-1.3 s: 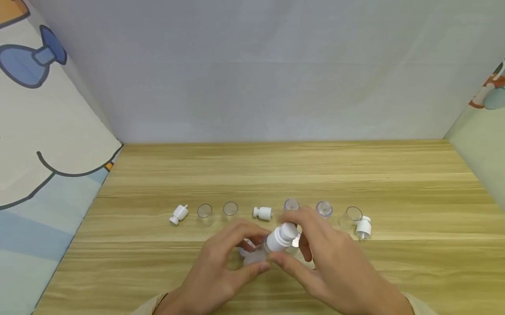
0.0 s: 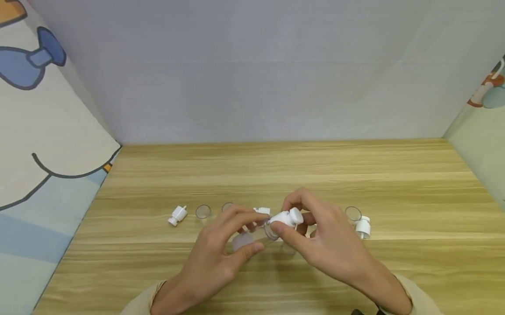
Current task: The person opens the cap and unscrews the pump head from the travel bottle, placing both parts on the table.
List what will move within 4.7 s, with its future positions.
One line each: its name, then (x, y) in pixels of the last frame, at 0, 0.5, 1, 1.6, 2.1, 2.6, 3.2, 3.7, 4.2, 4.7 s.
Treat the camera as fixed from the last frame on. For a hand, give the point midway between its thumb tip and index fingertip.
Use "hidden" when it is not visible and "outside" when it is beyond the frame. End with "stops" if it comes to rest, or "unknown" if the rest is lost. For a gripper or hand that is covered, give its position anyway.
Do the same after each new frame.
clear plastic travel bottle: (252, 237) (250, 238) (244, 227) (221, 214) (214, 213) (203, 210) (205, 220) (208, 225) (215, 231) (217, 233)
white pump head: (285, 220) (280, 229) (292, 222) (317, 224) (319, 239) (320, 244) (315, 241) stops
left hand: (262, 229) (253, 223) (240, 215) (221, 203) (215, 204) (205, 206) (204, 214) (209, 219) (215, 225) (216, 226)
right hand: (273, 218) (271, 231) (281, 224) (305, 224) (306, 234) (307, 240) (303, 237) (302, 235) (307, 236) (322, 237)

